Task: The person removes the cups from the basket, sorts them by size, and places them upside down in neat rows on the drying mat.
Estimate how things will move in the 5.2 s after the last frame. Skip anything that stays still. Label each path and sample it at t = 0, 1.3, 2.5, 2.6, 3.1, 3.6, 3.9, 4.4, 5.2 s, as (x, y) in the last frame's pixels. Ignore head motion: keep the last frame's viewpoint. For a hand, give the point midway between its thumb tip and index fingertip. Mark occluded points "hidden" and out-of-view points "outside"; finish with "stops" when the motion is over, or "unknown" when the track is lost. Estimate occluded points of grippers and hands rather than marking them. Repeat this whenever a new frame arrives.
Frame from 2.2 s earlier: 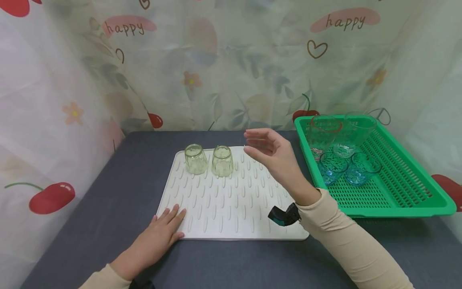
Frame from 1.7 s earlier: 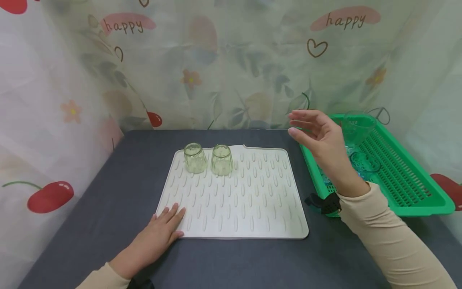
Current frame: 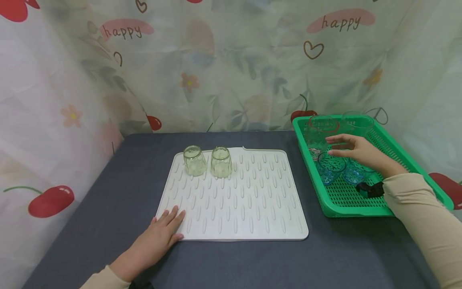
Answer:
blue glass cup: (330, 169) (330, 170) (335, 160) (337, 157) (338, 143) (304, 153) (281, 170) (261, 192) (255, 202)
right hand: (324, 146) (320, 166) (331, 151) (334, 148) (335, 134) (304, 147) (280, 165) (257, 187) (251, 199)

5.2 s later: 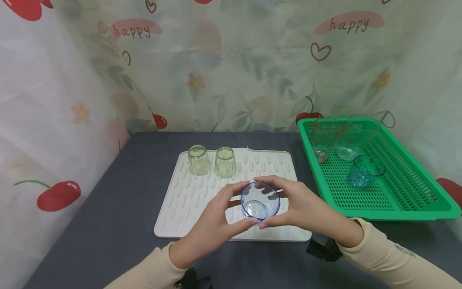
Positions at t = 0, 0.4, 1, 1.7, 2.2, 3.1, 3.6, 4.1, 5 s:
blue glass cup: (260, 201) (259, 203) (255, 199) (251, 194) (250, 195) (258, 195) (256, 193) (255, 185) (257, 162)
left hand: (254, 199) (253, 200) (248, 198) (242, 191) (238, 191) (224, 197) (198, 212) (194, 219) unknown
right hand: (255, 199) (254, 200) (254, 196) (254, 200) (259, 201) (270, 186) (265, 183) (259, 175) (259, 152)

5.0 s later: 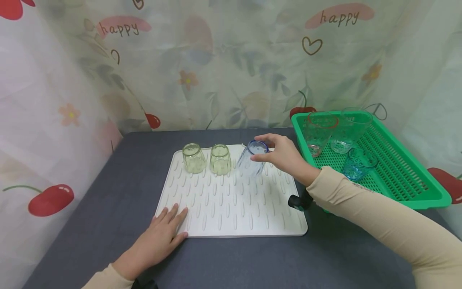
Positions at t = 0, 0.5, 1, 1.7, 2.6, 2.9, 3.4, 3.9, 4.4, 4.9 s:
right hand: (253, 149) (253, 143) (247, 146) (242, 150) (242, 151) (242, 151) (241, 151) (241, 151) (241, 150) (247, 147)

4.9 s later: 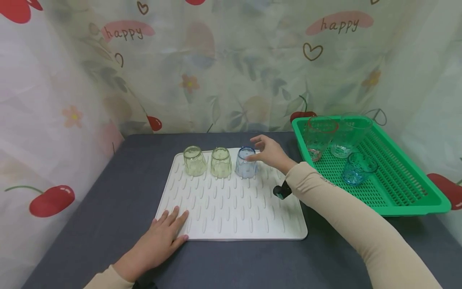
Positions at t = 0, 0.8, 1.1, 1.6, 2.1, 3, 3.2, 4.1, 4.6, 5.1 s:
right hand: (247, 150) (284, 124) (303, 116) (332, 117) (344, 124) (351, 143) (351, 146) (351, 157) (352, 161) (353, 162)

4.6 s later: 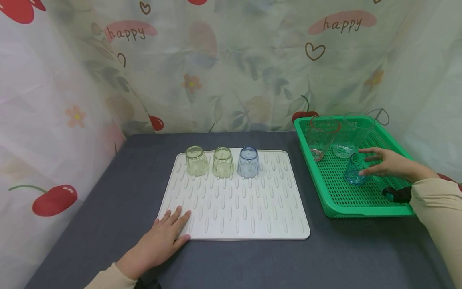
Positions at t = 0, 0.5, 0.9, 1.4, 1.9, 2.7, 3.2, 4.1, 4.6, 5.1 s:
blue glass cup: (362, 169) (362, 168) (361, 168) (357, 160) (352, 146) (293, 165) (266, 196) (258, 216) (255, 206) (251, 201)
right hand: (354, 161) (356, 162) (354, 161) (352, 151) (350, 138) (292, 160) (263, 192) (255, 212) (256, 201) (253, 204)

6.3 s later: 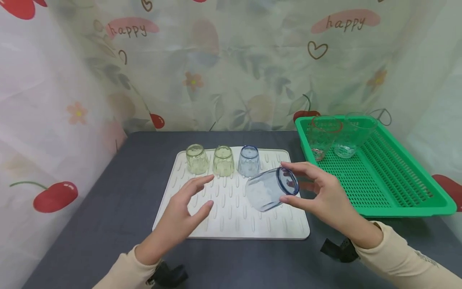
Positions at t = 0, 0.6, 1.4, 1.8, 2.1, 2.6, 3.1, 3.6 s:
blue glass cup: (271, 189) (281, 164) (282, 154) (281, 155) (279, 158) (276, 161) stops
left hand: (214, 188) (195, 198) (186, 216) stops
right hand: (280, 181) (284, 154) (280, 144) (278, 146) (275, 148) (273, 152) stops

